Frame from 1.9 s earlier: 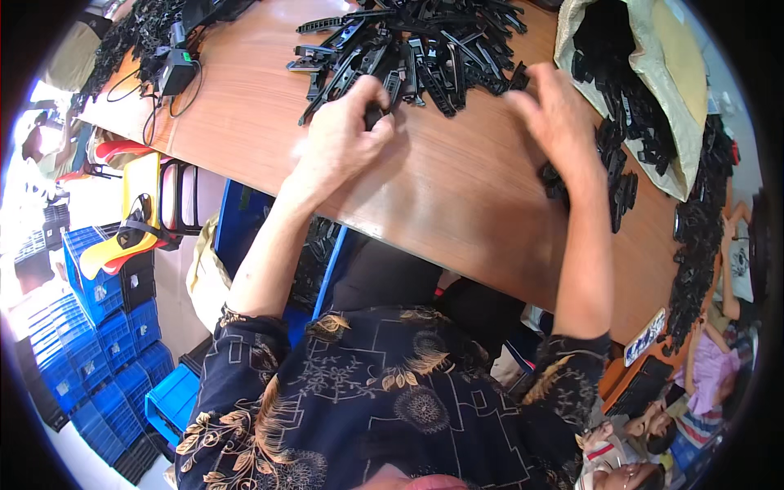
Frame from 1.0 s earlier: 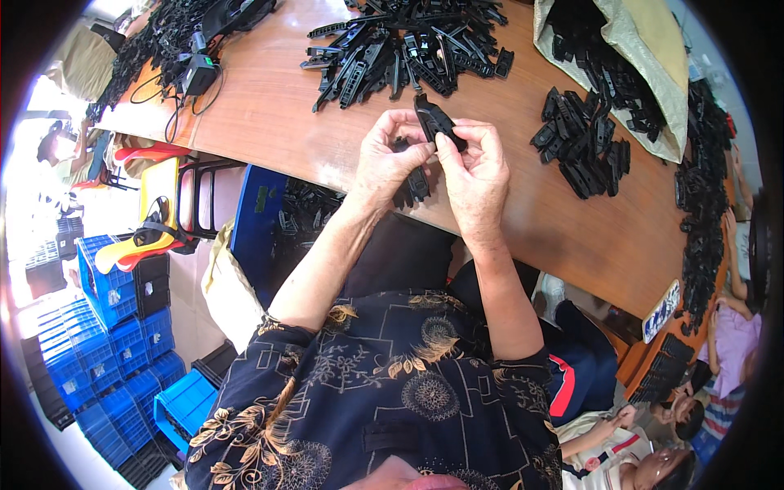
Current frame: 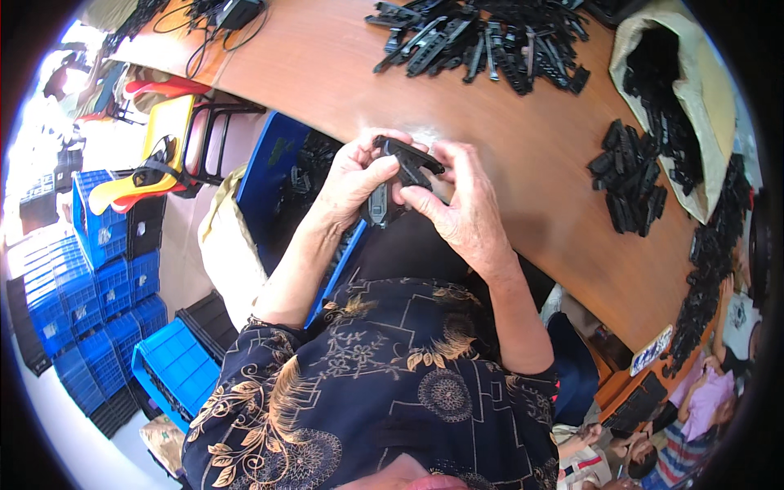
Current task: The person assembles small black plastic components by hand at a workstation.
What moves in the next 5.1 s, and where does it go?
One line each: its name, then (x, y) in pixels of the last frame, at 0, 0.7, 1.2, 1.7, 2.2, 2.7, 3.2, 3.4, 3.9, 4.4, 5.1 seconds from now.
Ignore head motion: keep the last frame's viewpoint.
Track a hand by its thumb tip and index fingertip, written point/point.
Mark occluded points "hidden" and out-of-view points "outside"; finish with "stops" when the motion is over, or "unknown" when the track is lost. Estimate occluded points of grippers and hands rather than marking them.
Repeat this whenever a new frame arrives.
long black plastic clip base: hidden hidden hidden (477, 106) (490, 135) (484, 149) (485, 148) (490, 144) hidden hidden hidden
black plastic clip cover: hidden hidden (600, 163) (575, 134) (503, 154) (491, 153) (490, 152) (494, 148) hidden hidden hidden
black plastic clip cover: hidden hidden hidden hidden (599, 150) (599, 150) (599, 150) (599, 150) (587, 147) (579, 147) (524, 143)
bunch of black plastic clips: hidden hidden hidden hidden hidden hidden hidden hidden (520, 85) (528, 78) (498, 142)
left hand: (399, 161)/(407, 139) (304, 158)/(297, 135) (424, 67)/(434, 46) (478, 114)/(472, 86) (495, 159)/(493, 130) (491, 152)/(484, 142) (490, 144)/(496, 129) (495, 140)/(500, 128) (499, 70)/(517, 67) (505, 82)/(521, 69) (509, 147)/(510, 120)
right hand: (408, 186)/(436, 148) (368, 215)/(376, 170) (607, 188)/(603, 177) (564, 138)/(576, 141) (508, 160)/(515, 144) (488, 168)/(504, 140) (480, 181)/(486, 167) (485, 174)/(487, 168) (601, 159)/(598, 141) (572, 151)/(578, 140) (519, 153)/(521, 142)

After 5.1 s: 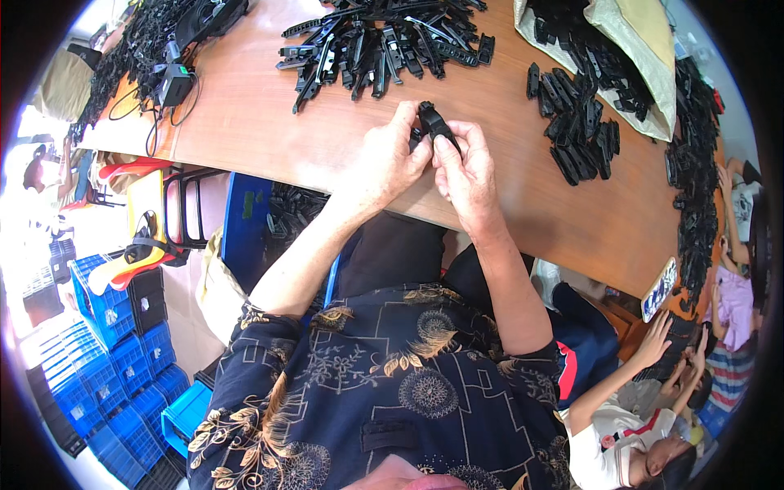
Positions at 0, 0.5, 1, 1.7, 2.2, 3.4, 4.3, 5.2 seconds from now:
bunch of black plastic clips: (416, 137) (403, 130) (412, 133) (390, 100) (430, 62) (387, 241) (332, 308) hidden
black plastic clip cover: hidden hidden hidden hidden (494, 104) (430, 234) (346, 295) hidden
left hand: (428, 137)/(422, 112) (436, 134)/(433, 110) (432, 112)/(435, 103) (416, 79)/(408, 73) (406, 36)/(426, 29) (427, 205)/(445, 212) (334, 318)/(341, 275) (193, 325)/(171, 295)
right hand: (437, 140)/(439, 129) (437, 159)/(449, 137) (424, 151)/(430, 131) (506, 93)/(520, 86) (500, 108)/(505, 98) (452, 242)/(440, 234) (345, 331)/(365, 289) (450, 274)/(460, 229)

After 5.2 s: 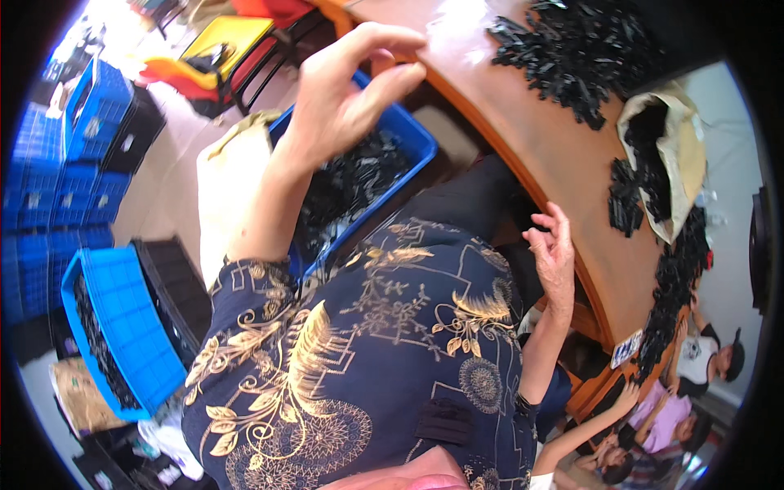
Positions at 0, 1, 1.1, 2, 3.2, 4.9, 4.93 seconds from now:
long black plastic clip base: hidden hidden hidden hidden (515, 101) (526, 175) (528, 175)
black plastic clip cover: hidden hidden hidden (608, 207) (594, 196) (529, 185) (529, 185)
right hand: (531, 230)/(548, 203) (535, 261)/(539, 249) (533, 263)/(538, 253) (603, 214)/(611, 209) (605, 192)/(600, 190) (534, 188)/(532, 191) (533, 190)/(534, 191)

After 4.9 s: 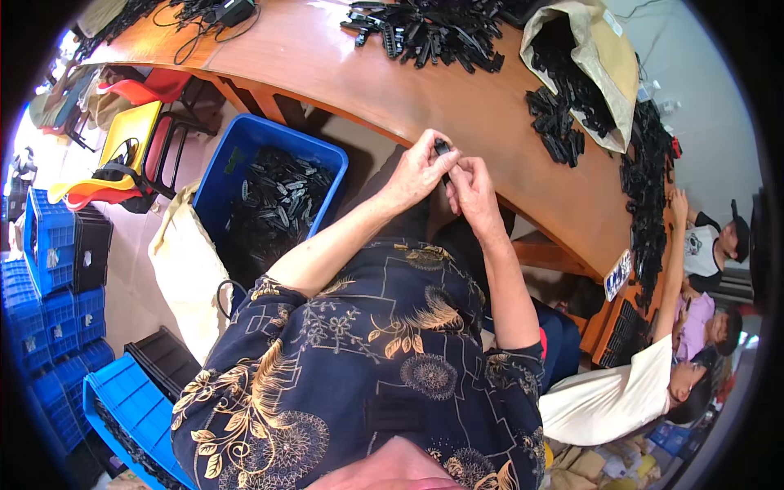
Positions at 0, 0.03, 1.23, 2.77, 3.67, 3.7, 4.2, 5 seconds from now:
left hand: (453, 153)/(450, 146) (454, 155)/(452, 148) (385, 41)/(390, 31) (450, 135)/(451, 127) (292, 152)/(271, 128) (289, 152)/(268, 129) (352, 81)/(349, 69) (353, 38)/(355, 30)
right hand: (451, 162)/(453, 163) (450, 165)/(455, 163) (548, 143)/(552, 137) (449, 155)/(466, 138) (470, 379)/(430, 310) (491, 410)/(455, 362) (510, 462)/(481, 456) (518, 178)/(519, 164)

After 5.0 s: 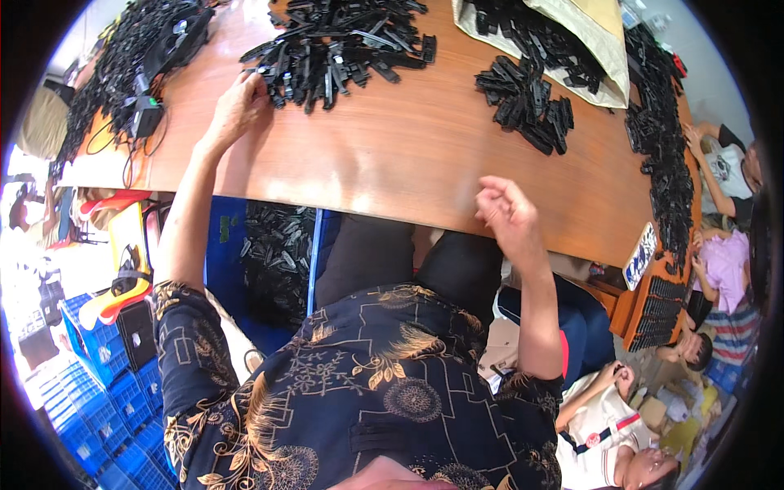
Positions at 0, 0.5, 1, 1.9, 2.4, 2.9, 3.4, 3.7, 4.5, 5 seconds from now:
long black plastic clip base: hidden (286, 122) (372, 136) (386, 159) (396, 164) hidden hidden hidden hidden hidden
black plastic clip cover: hidden (510, 117) (399, 156) (393, 165) (402, 169) hidden hidden hidden hidden hidden
long black plastic clip base: hidden hidden hidden hidden hidden (274, 96) (333, 155) (358, 151) (369, 156) (330, 165)
black plastic clip cover: hidden hidden hidden hidden hidden (486, 78) (464, 142) (459, 150) (395, 147) (352, 160)
left hand: (260, 97)/(259, 87) (296, 131)/(291, 117) (358, 129)/(378, 122) (395, 157)/(400, 143) (393, 158)/(401, 150) (268, 103)/(264, 96) (327, 157)/(319, 142) (351, 162)/(341, 147) (387, 140)/(388, 142) (347, 161)/(349, 145)
right hand: (479, 203)/(480, 181) (524, 123)/(516, 105) (406, 166)/(400, 148) (396, 186)/(412, 159) (402, 195)/(406, 171) (500, 82)/(489, 57) (476, 150)/(480, 135) (463, 161)/(466, 138) (395, 160)/(400, 139) (353, 190)/(367, 156)

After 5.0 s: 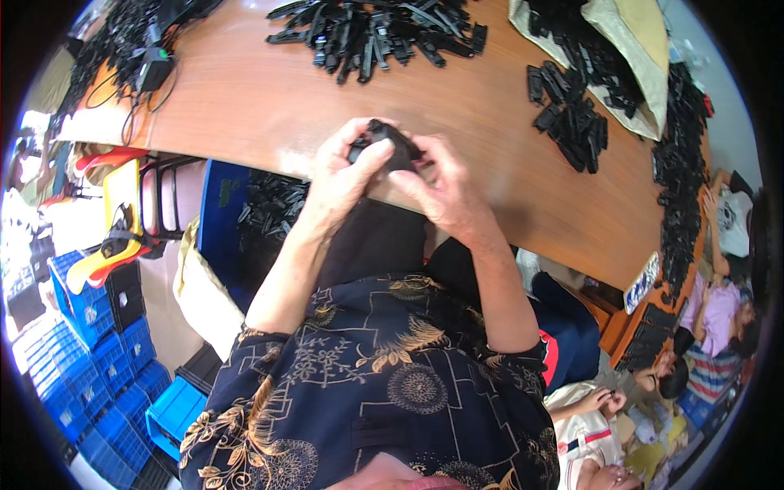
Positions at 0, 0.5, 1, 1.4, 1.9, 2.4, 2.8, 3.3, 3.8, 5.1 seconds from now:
long black plastic clip base: (370, 145) (348, 157) hidden hidden hidden hidden hidden hidden hidden hidden
black plastic clip cover: (396, 143) (369, 156) hidden hidden hidden hidden hidden hidden hidden hidden
long black plastic clip base: hidden hidden hidden (291, 36) (333, 86) (420, 120) (403, 143) (385, 134) hidden hidden
black plastic clip cover: hidden hidden (552, 124) (533, 120) (518, 108) (436, 133) (412, 149) (392, 139) hidden hidden
left hand: (392, 144)/(394, 127) (356, 154)/(359, 143) (248, 227)/(240, 211) (284, 45)/(276, 33) (345, 103)/(331, 73) (423, 143)/(414, 107) (409, 143)/(406, 123) (388, 139)/(389, 120) (444, 60)/(444, 51) (461, 106)/(453, 86)
right hand: (393, 177)/(411, 141) (361, 177)/(380, 168) (545, 126)/(561, 109) (542, 130)/(542, 103) (516, 123)/(527, 109) (429, 150)/(446, 141) (411, 169)/(430, 143) (397, 161)/(403, 152) (520, 81)/(542, 82) (446, 130)/(470, 109)

